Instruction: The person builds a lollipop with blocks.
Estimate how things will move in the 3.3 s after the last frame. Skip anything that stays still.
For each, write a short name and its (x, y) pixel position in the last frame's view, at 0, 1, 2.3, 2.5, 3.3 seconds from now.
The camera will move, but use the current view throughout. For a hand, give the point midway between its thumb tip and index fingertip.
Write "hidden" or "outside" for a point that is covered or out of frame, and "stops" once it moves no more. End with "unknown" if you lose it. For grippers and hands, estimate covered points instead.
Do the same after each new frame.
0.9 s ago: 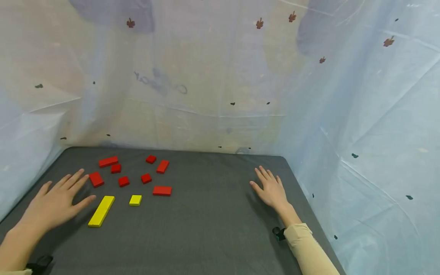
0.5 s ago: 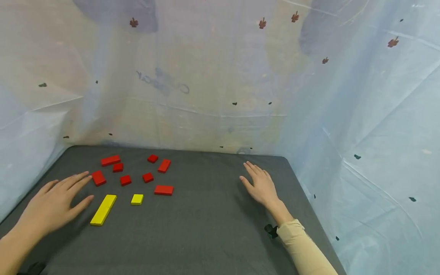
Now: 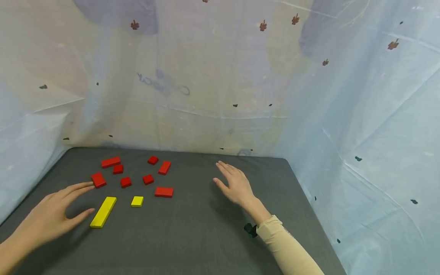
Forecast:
left hand: (89, 201) (101, 213) (102, 215) (102, 216) (106, 217)
right hand: (212, 172) (150, 191) (131, 204) (132, 204) (136, 201)

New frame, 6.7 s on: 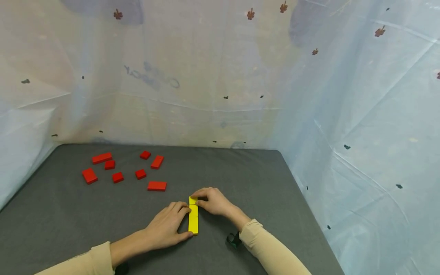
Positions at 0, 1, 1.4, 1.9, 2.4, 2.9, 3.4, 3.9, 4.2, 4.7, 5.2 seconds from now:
red rectangular block: (157, 186) (157, 186) (157, 186) (157, 186) (157, 186) (157, 186) (157, 186) (159, 186) (166, 185) (181, 186) (191, 189)
left hand: (189, 223) (189, 224) (188, 224) (184, 212) (161, 186) (154, 185) (151, 189) (153, 189) (160, 188) (175, 190) (185, 193)
right hand: (190, 200) (190, 198) (190, 199) (191, 197) (194, 205) (191, 214) stops

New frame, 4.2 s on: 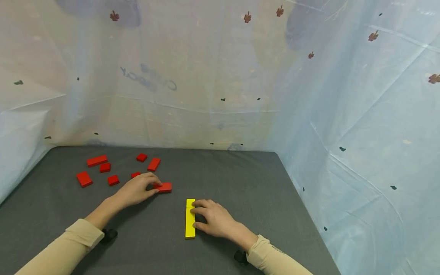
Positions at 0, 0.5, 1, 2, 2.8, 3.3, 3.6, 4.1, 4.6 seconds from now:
red rectangular block: (163, 187) (178, 188) (188, 191) (190, 195) stops
left hand: (156, 191) (172, 192) (181, 195) (184, 199) (171, 184) (145, 172) (138, 174) (134, 178) (135, 178)

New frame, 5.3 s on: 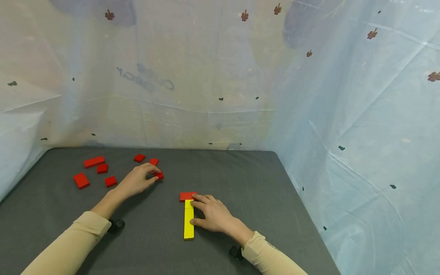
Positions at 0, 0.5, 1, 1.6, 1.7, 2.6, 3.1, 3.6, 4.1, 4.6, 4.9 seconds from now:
small red square block: (158, 176) (178, 181) (184, 187) stops
small red square block: (111, 181) (111, 181) (111, 181) (111, 181) (111, 181) (111, 181) (111, 181) (111, 181) (110, 181) (116, 181) (128, 179)
left hand: (156, 177) (175, 184) (181, 190) (182, 191) (182, 191) (162, 178) (128, 176) (108, 181) (108, 183) (114, 181) (126, 179)

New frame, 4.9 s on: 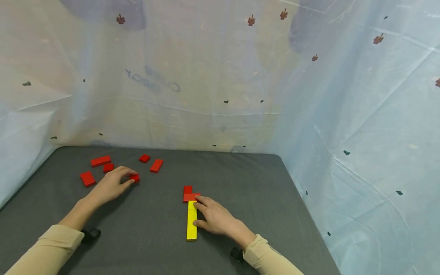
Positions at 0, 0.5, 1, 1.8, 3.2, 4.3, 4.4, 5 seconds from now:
small red square block: (134, 178) (155, 176) (175, 177) (197, 185) (196, 189) stops
left hand: (131, 179) (152, 178) (173, 179) (194, 187) (192, 188) (156, 163) (156, 163) (154, 167)

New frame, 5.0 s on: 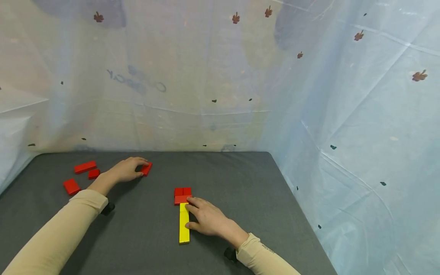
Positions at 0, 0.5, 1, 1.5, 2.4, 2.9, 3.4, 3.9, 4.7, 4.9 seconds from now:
red rectangular block: (146, 169) (148, 172) (157, 178) (167, 187) (171, 189) stops
left hand: (143, 170) (147, 173) (155, 182) (164, 190) (168, 193) (168, 193) (154, 183) (116, 173) (70, 183) (69, 185)

